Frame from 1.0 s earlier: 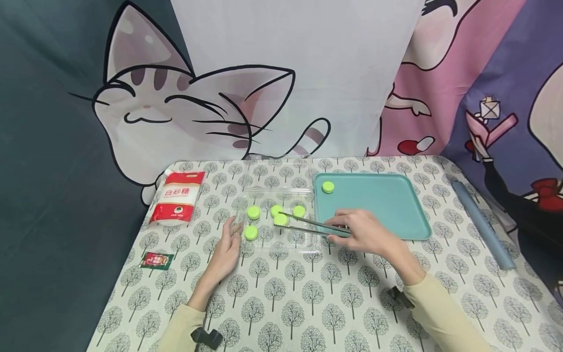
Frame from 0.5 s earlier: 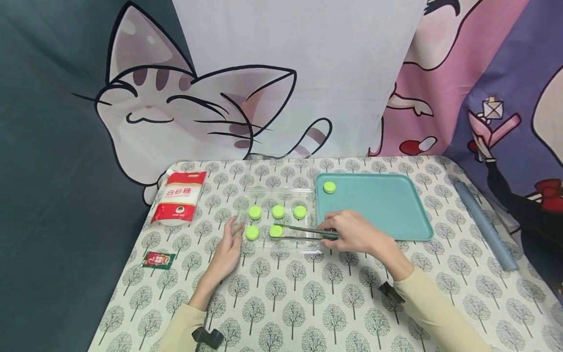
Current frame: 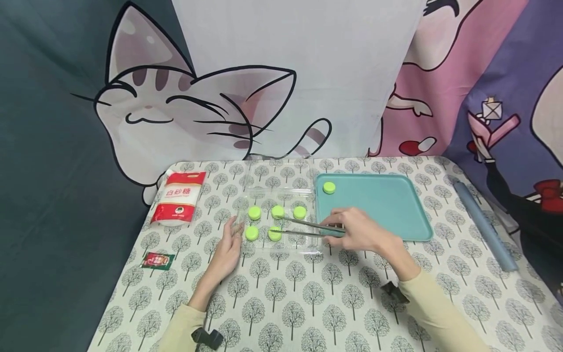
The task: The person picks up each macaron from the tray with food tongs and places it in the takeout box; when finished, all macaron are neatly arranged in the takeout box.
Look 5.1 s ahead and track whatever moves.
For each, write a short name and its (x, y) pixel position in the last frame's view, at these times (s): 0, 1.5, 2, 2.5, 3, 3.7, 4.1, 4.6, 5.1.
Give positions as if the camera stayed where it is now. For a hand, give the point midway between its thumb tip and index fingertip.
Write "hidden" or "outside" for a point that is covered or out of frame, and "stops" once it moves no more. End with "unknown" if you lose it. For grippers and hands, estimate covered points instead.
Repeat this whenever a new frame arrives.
metal food tongs: (313, 229) (356, 200) (354, 202) (358, 200) (355, 204) (339, 221) (333, 226) (330, 229) (335, 227)
green macaron: (329, 188) (329, 188) (330, 187) (331, 182) (324, 188) (300, 214) (297, 226) (299, 232) (299, 233)
right hand: (324, 236) (364, 208) (363, 212) (368, 210) (368, 215) (350, 228) (339, 232) (337, 236) (346, 233)

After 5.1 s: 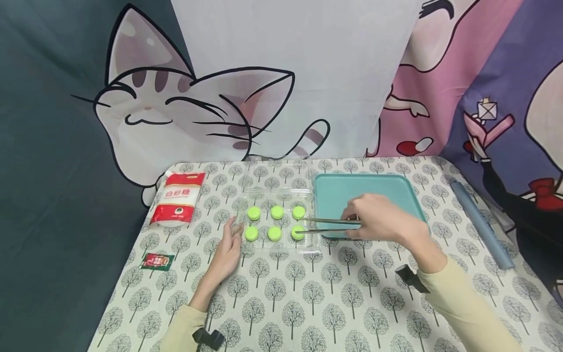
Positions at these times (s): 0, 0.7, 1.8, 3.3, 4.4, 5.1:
metal food tongs: (334, 226) (372, 199) (430, 203) (440, 222) (443, 227) (443, 227)
right hand: (346, 232) (386, 211) (440, 211) (449, 223) (379, 169) (316, 171)

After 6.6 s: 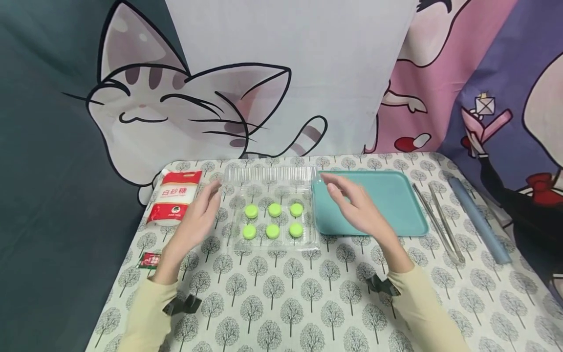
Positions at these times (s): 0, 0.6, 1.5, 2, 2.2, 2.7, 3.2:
left hand: (218, 186) (220, 232) (227, 243) (230, 247) stops
right hand: (325, 181) (322, 230) (319, 239) (317, 249) stops

